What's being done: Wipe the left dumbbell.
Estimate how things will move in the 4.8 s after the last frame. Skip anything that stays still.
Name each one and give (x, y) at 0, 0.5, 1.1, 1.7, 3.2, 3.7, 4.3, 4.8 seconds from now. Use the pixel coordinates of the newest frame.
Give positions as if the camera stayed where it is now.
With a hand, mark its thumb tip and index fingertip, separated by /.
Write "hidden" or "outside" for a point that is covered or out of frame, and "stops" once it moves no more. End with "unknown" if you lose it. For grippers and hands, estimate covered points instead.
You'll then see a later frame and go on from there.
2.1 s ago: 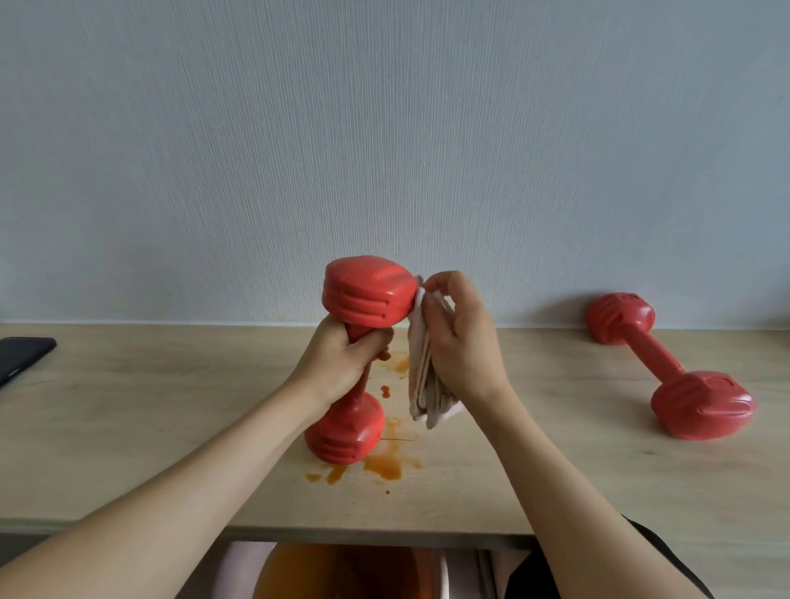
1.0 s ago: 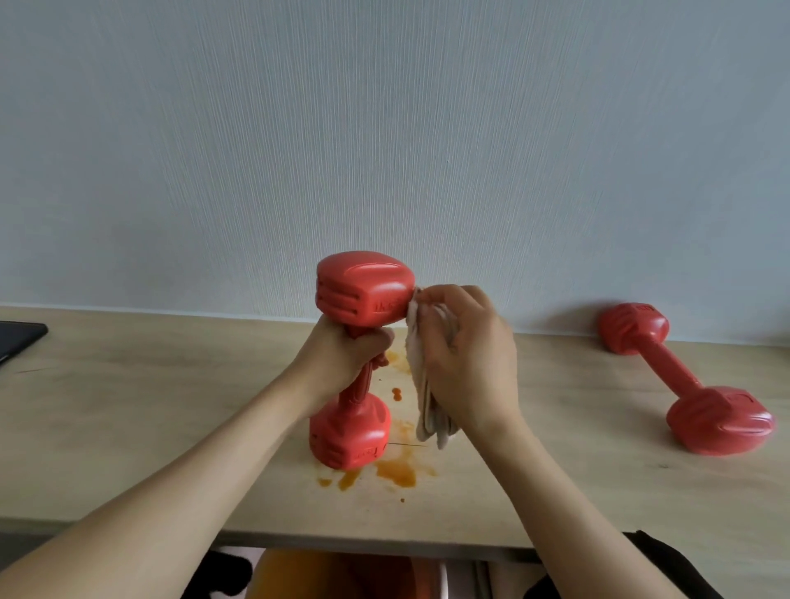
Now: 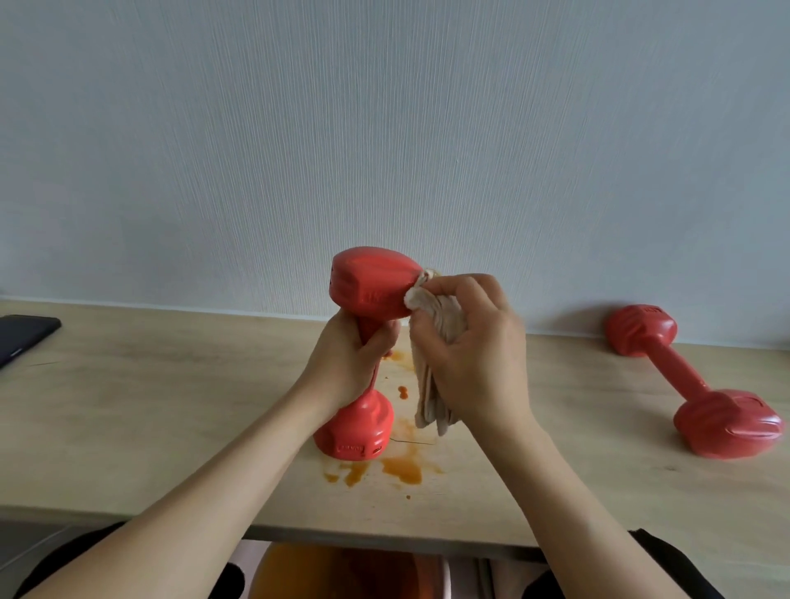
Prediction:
left hand: (399, 315)/(393, 334) (400, 321)/(392, 332) (403, 324)/(394, 339) (397, 319)/(388, 334) (411, 334)/(401, 346) (396, 316)/(376, 320) (402, 323)/(390, 317) (400, 330)/(390, 328)
right hand: (415, 310)/(416, 290) (438, 292)/(432, 294) (443, 279)/(441, 286) (432, 292)/(437, 302) (444, 280)/(441, 285) (415, 290)/(421, 284) (438, 276)/(434, 282) (443, 280)/(434, 286)

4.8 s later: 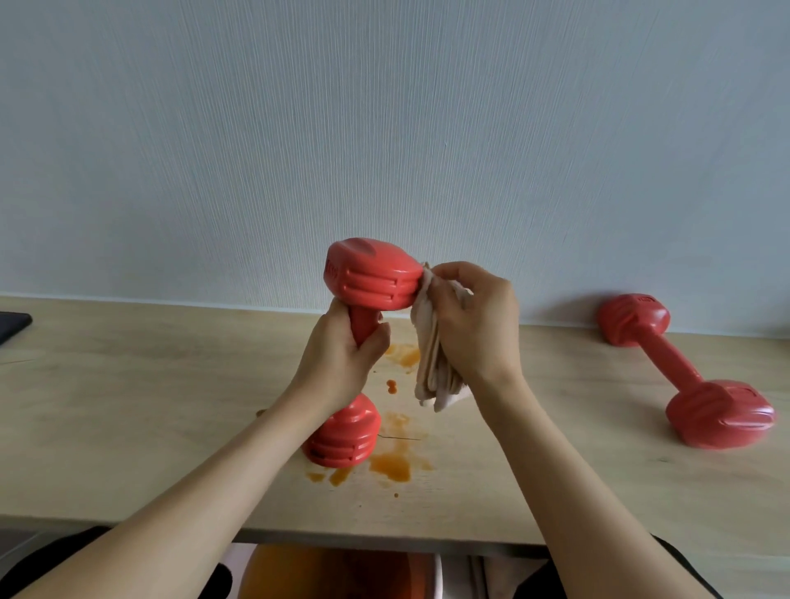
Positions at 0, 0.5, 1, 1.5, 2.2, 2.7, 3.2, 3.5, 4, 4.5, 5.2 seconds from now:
red dumbbell: (358, 353) (354, 350) (355, 349) (346, 345) (346, 347) (355, 354) (355, 350) (361, 357) (356, 340) (360, 343) (354, 331)
off-white cloth: (431, 341) (418, 337) (424, 330) (391, 340) (402, 344) (422, 343) (416, 329) (437, 341) (379, 307) (449, 299) (419, 322)
left hand: (386, 323)/(376, 321) (376, 319)/(369, 314) (377, 317)/(370, 311) (370, 308)/(362, 297) (371, 319)/(366, 311) (389, 328)/(383, 324) (385, 330)/(378, 321) (410, 339)/(401, 324) (375, 301)/(376, 305) (393, 307)/(386, 303) (378, 314)/(369, 323)
right hand: (431, 270)/(422, 277) (416, 269)/(409, 269) (419, 261)/(411, 267) (388, 280)/(379, 288) (401, 281)/(392, 286) (431, 282)/(418, 282) (425, 259)/(425, 269) (438, 266)/(420, 274) (380, 267)/(397, 271) (458, 239)/(460, 243) (409, 265)/(394, 261)

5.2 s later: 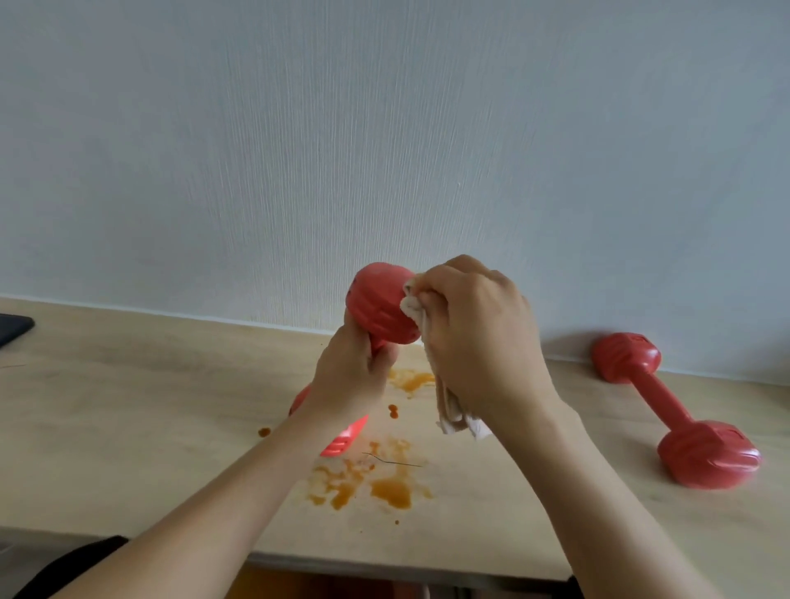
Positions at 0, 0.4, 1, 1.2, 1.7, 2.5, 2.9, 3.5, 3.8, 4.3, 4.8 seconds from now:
red dumbbell: (363, 356) (369, 359) (372, 363) (369, 362) (367, 380) (369, 388) (377, 393) (385, 373) (378, 361) (367, 343) (373, 356)
off-white cloth: (432, 352) (460, 362) (461, 369) (437, 365) (440, 388) (473, 398) (481, 391) (479, 387) (467, 380) (477, 360) (401, 273)
left hand: (387, 340)/(379, 349) (402, 350)/(387, 358) (425, 354)/(391, 377) (420, 349)/(398, 365) (420, 368)/(407, 360) (413, 388)/(414, 363) (422, 391)/(425, 373) (395, 370)/(410, 377) (401, 358)/(400, 341) (405, 314)/(382, 342) (407, 333)/(404, 322)
right hand: (426, 297)/(411, 292) (452, 288)/(441, 298) (458, 313)/(445, 312) (432, 312)/(416, 306) (445, 333)/(428, 332) (463, 336)/(449, 340) (444, 317)/(433, 335) (470, 316)/(443, 324) (466, 313)/(438, 311) (469, 302)/(455, 301) (400, 294)/(404, 230)

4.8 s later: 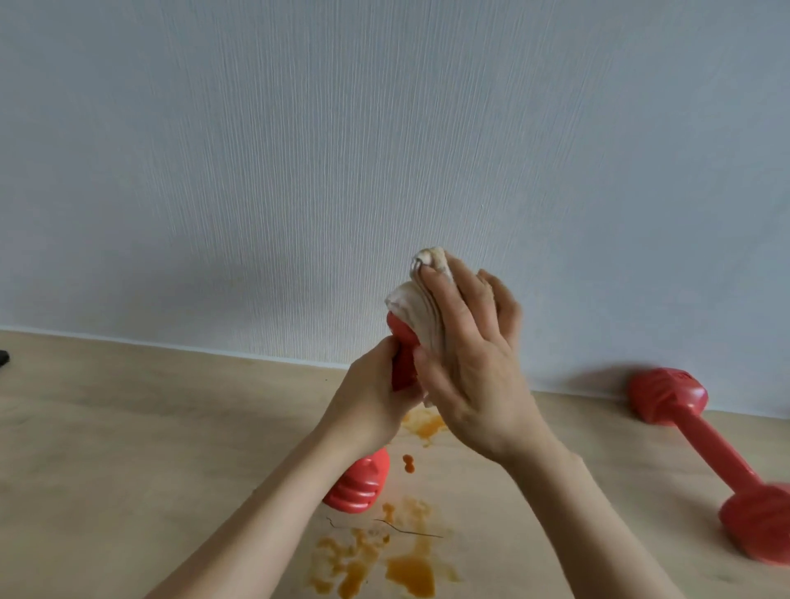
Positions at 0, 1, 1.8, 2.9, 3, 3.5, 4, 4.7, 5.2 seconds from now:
red dumbbell: (388, 404) (398, 407) (396, 406) (399, 413) (406, 414) (400, 415) (403, 415) (417, 426) (416, 421)
off-white cloth: (423, 314) (455, 331) (445, 332) (466, 345) (484, 345) (451, 343) (453, 346) (481, 384) (492, 373)
left hand: (426, 376)/(423, 365) (438, 391)/(443, 351) (426, 402)/(434, 366) (425, 413)/(439, 373) (429, 421)/(446, 385) (430, 398)/(430, 365) (444, 401)/(421, 368) (448, 441)/(460, 395) (469, 433)/(437, 409)
right hand: (422, 338)/(427, 263) (432, 356)/(472, 284) (418, 363)/(455, 278) (433, 365)/(473, 295) (444, 366)/(483, 296) (425, 363)/(465, 290) (426, 361)/(467, 297) (468, 367)/(453, 339) (458, 373)/(468, 363)

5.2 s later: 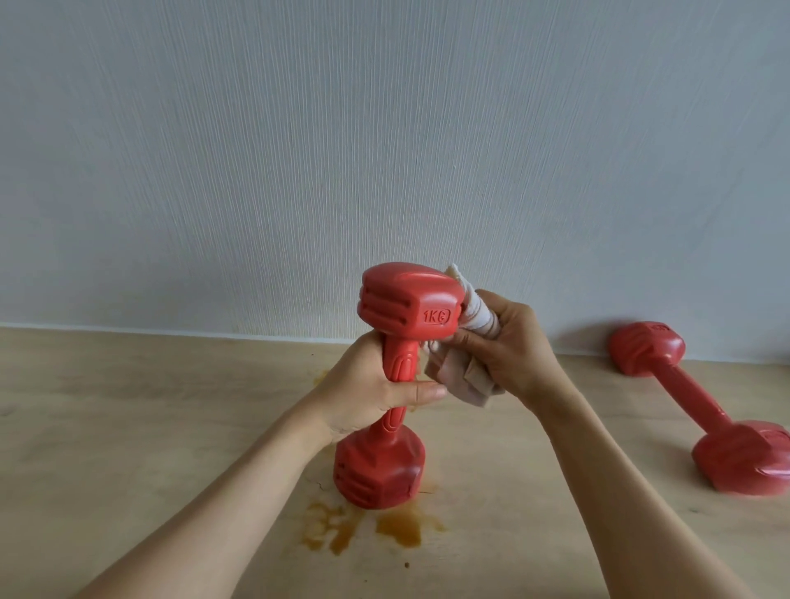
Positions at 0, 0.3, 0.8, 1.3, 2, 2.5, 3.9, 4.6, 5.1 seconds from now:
red dumbbell: (395, 385) (373, 379) (374, 372) (397, 380) (439, 423) (407, 372) (386, 370) stops
off-white cloth: (468, 333) (484, 366) (491, 464) (556, 390) (541, 325) (525, 299) (409, 285) (434, 332) (434, 339)
left hand: (447, 392)/(415, 372) (408, 336)/(381, 342) (380, 284)/(383, 323) (402, 333)/(412, 360) (479, 439)/(481, 405) (448, 325)/(448, 326) (414, 331)/(408, 324) (410, 334)/(407, 334) (411, 338)/(411, 344)
right hand: (433, 335)/(444, 326) (460, 358)/(468, 336) (357, 450)/(429, 412) (403, 408)/(440, 382) (464, 375)/(470, 383) (506, 296)/(519, 269) (412, 308)/(393, 271) (443, 303)/(421, 273) (447, 290)/(427, 278)

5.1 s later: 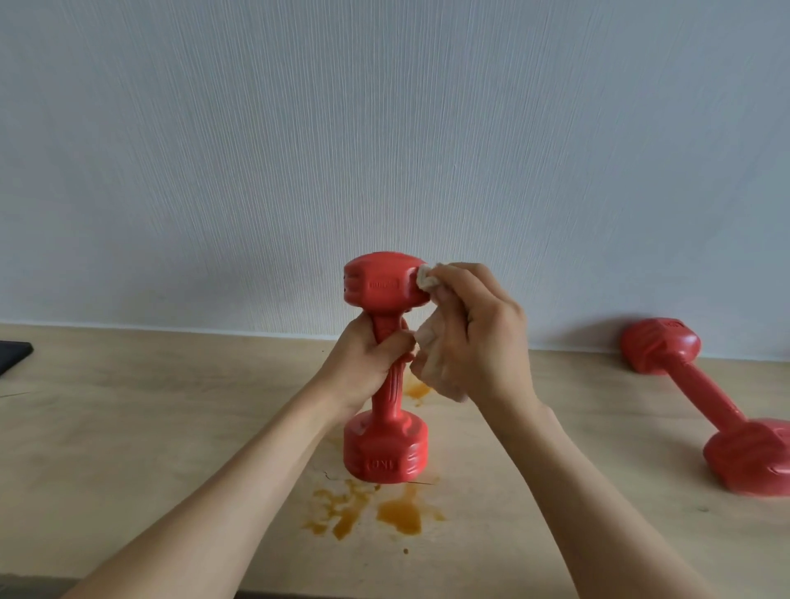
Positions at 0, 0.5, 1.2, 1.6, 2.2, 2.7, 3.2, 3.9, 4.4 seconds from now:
off-white cloth: (432, 333) (443, 339) (425, 343) (430, 336) (454, 355) (444, 348) (430, 317) (427, 335) (437, 357)
left hand: (413, 334)/(412, 339) (409, 334)/(408, 341) (414, 333)/(411, 342) (414, 336)/(412, 346) (440, 340)/(425, 345) (413, 327)/(403, 326) (411, 319)/(415, 327) (411, 325)/(413, 330) (402, 325)/(408, 330)
right hand: (444, 286)/(425, 275) (446, 297)/(430, 292) (432, 305)/(414, 290) (441, 296)/(423, 283) (459, 291)/(442, 292) (441, 294)/(430, 286) (442, 298)/(430, 275) (439, 305)/(421, 276) (446, 302)/(427, 287)

